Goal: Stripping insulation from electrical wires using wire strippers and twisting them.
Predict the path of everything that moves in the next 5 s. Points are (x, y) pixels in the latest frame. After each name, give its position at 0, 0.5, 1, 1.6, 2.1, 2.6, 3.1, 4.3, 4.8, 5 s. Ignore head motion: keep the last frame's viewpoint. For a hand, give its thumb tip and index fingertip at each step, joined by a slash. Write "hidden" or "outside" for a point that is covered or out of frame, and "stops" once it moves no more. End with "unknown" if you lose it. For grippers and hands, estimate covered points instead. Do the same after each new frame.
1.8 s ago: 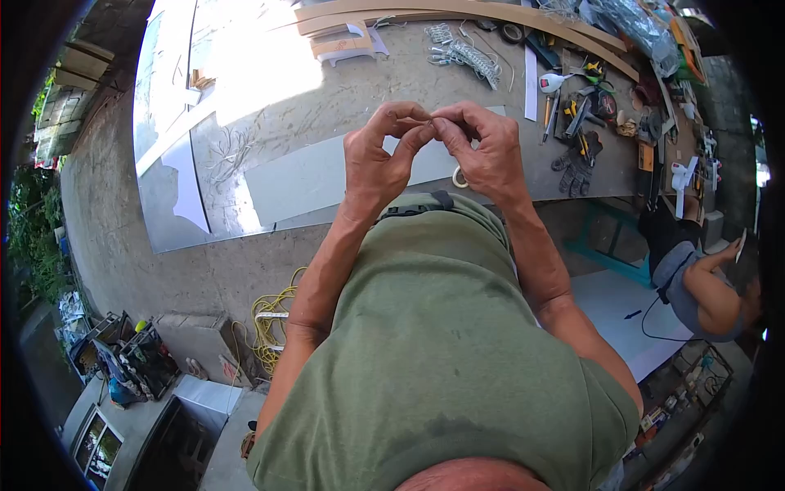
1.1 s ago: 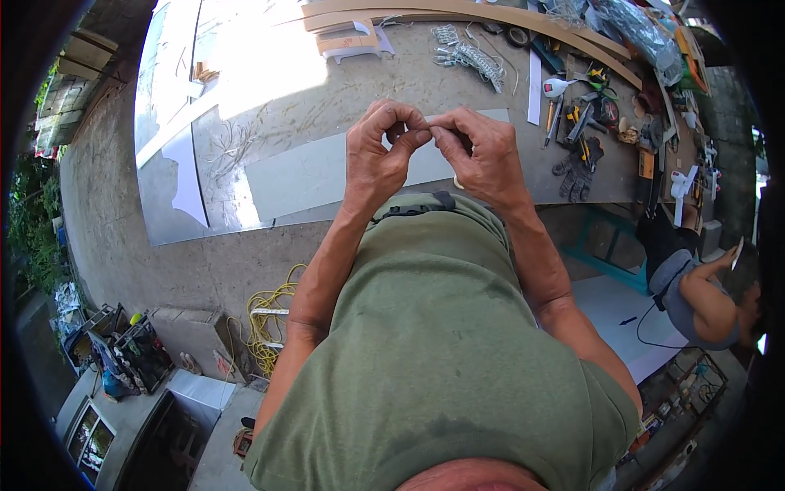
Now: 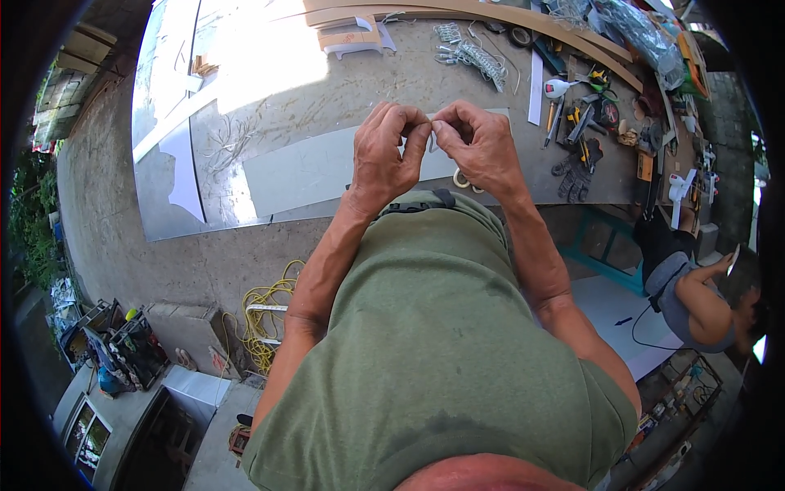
yellow and black wire strippers: hidden (464, 128) (464, 128) (464, 128) (464, 128) (464, 128) (464, 128) (434, 110) (461, 89) (463, 105)
short thin white wire: (432, 130) (431, 128) (430, 123) (417, 144) (421, 137) (434, 138) (406, 125) (414, 138) (424, 139) (396, 122)
left hand: (424, 127)/(422, 122) (410, 119)/(406, 118) (412, 115)/(415, 110) (426, 131)/(427, 132) (408, 118)/(418, 128) (433, 140)/(430, 143) (410, 128)/(409, 132) (427, 147)/(416, 152) (422, 143)/(419, 148) (401, 131)/(401, 135)
right hand: (435, 126)/(431, 125) (448, 134)/(445, 134) (457, 123)/(451, 127) (440, 132)/(442, 122) (433, 142)/(439, 141) (443, 139)/(456, 143) (464, 161)/(482, 144) (415, 141)/(426, 128) (440, 121)/(436, 123) (465, 125)/(458, 137)

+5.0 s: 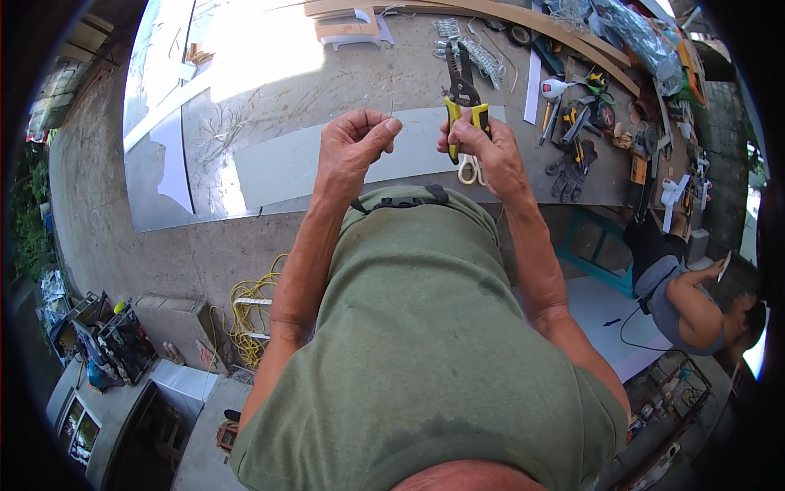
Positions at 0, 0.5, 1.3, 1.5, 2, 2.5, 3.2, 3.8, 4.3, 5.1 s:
yellow and black wire strippers: (464, 98) (433, 132) (429, 131) (428, 134) (430, 134) (431, 135) (480, 108) (425, 104) (439, 104) (413, 145)
short thin white wire: (391, 114) (397, 88) (405, 95) (405, 95) (405, 96) (403, 96) (387, 156) (411, 146) (418, 145) (392, 113)
left hand: (397, 123)/(396, 127) (392, 90)/(397, 92) (401, 98)/(401, 96) (401, 101)/(401, 98) (400, 100)/(401, 98) (399, 100)/(401, 100) (380, 111)/(388, 116) (407, 150)/(408, 160) (414, 151)/(413, 145) (382, 111)/(383, 112)
right hand: (461, 120)/(454, 132) (442, 152)/(427, 161) (431, 153)/(434, 162) (429, 155)/(435, 163) (429, 155)/(441, 159) (429, 154)/(443, 154) (481, 123)/(462, 140) (416, 138)/(420, 126) (432, 139)/(432, 145) (422, 164)/(428, 164)

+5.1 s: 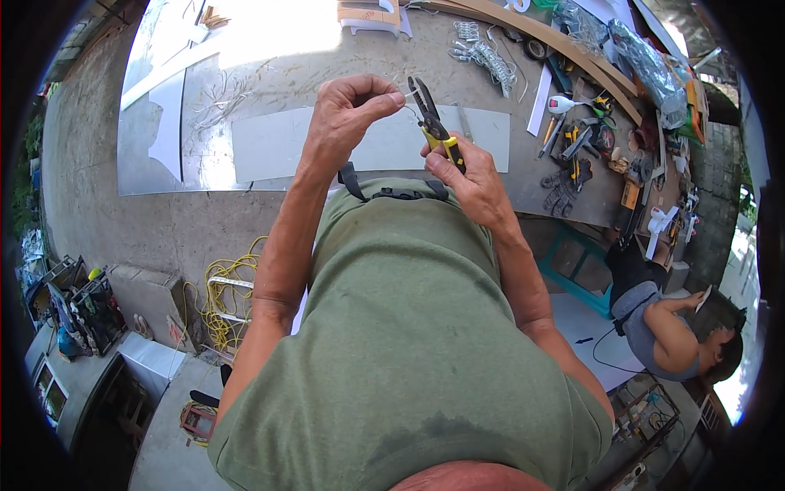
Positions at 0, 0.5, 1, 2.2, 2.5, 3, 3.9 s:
yellow and black wire strippers: (435, 130) (431, 131) (430, 134) (433, 135) (438, 134) (493, 105) (446, 80)
short thin white wire: (407, 101) (405, 93) (407, 97) (408, 96) (413, 100) (401, 119) (410, 121)
left hand: (398, 97)/(399, 99) (400, 93)/(396, 97) (400, 99)/(396, 100) (402, 97)/(399, 100) (410, 105)/(412, 115) (389, 104)/(406, 115) (391, 116)/(402, 136)
right hand: (430, 156)/(434, 157) (427, 156)/(430, 159) (426, 159)/(429, 161) (424, 154)/(440, 152) (434, 153)/(450, 149) (483, 120)/(466, 133) (416, 118)/(420, 108)

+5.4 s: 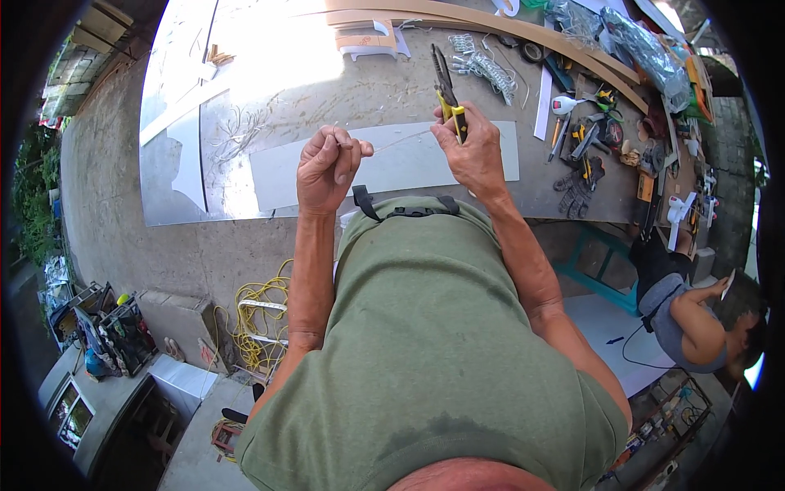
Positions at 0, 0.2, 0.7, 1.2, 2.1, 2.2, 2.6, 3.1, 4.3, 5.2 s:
yellow and black wire strippers: (450, 101) (441, 106) (461, 87) (459, 92) (454, 104) (447, 108) (442, 114) (440, 105) (453, 103) (479, 101)
short thin white wire: (400, 139) (400, 140) (413, 143) (413, 150) (420, 142) (421, 147) (420, 154) (413, 164) (423, 135) (429, 141)
left hand: (325, 133)/(345, 127) (336, 123)/(322, 98) (425, 135)/(424, 130) (427, 131)/(428, 130) (430, 133)/(424, 124) (430, 136)/(424, 126) (429, 137)/(421, 132) (427, 142)/(418, 138) (415, 128)/(410, 127) (426, 142)/(430, 144)
right hand: (437, 125)/(447, 128) (433, 131)/(444, 129) (438, 126)/(442, 118) (435, 129)/(434, 119) (435, 130)/(440, 121) (434, 130)/(439, 123) (432, 137)/(435, 122) (430, 142)/(427, 125) (441, 133)/(440, 119) (458, 132)/(457, 130)

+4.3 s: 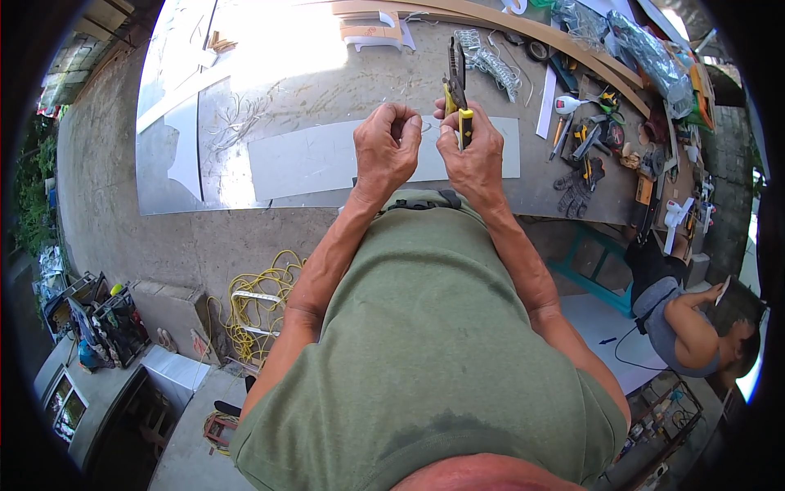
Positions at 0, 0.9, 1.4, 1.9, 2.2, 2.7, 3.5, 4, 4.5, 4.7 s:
yellow and black wire strippers: (457, 97) (484, 96) (466, 115) (480, 104) (482, 100) (479, 96) (445, 128) (443, 131) stops
short thin white wire: (426, 128) (431, 134) (411, 131) (418, 137) (434, 130) (433, 124) (409, 94) (416, 103) stops
left hand: (418, 121)/(413, 119) (429, 135)/(432, 137) (422, 132)/(424, 137) (435, 136)/(434, 137) (438, 138)/(437, 137) (435, 129)/(431, 129) (409, 94)/(409, 89) (417, 100)/(413, 92) stops
right hand: (445, 127)/(444, 113) (462, 126)/(460, 124) (445, 137)/(454, 123) (455, 131)/(466, 132) (459, 140)/(467, 135) (461, 128)/(461, 127) (441, 149)/(439, 159) (439, 152)/(439, 153) (436, 153)/(446, 157) (436, 153)/(449, 157)

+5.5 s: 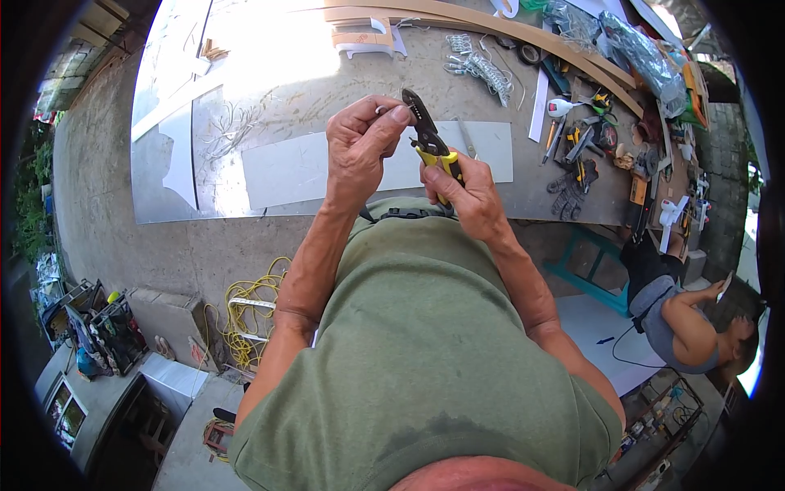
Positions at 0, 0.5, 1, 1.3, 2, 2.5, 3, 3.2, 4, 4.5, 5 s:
yellow and black wire strippers: (432, 146) (482, 103) (427, 106) (449, 97) (434, 153) (429, 156) (430, 157) (429, 157) (433, 166) (422, 149) (478, 119)
short thin white wire: (390, 110) (376, 109) (403, 123) (418, 132) (398, 119) (401, 124) (401, 126) (400, 126) (404, 148) (406, 135) (378, 144)
left hand: (401, 112)/(409, 118) (366, 111)/(389, 126) (424, 153)/(422, 165) (420, 140)/(415, 138) (387, 125)/(388, 129) (399, 124)/(395, 129) (399, 124)/(392, 129) (398, 124)/(392, 128) (395, 136)/(400, 143) (395, 120)/(405, 127) (361, 127)/(376, 135)
right hand: (429, 169)/(430, 179) (478, 122)/(463, 129) (411, 140)/(418, 133) (429, 132)/(432, 135) (432, 179)/(431, 177) (428, 180)/(428, 179) (427, 178)/(435, 178) (424, 177)/(438, 178) (424, 184)/(439, 180) (424, 173)/(412, 184) (475, 136)/(465, 143)

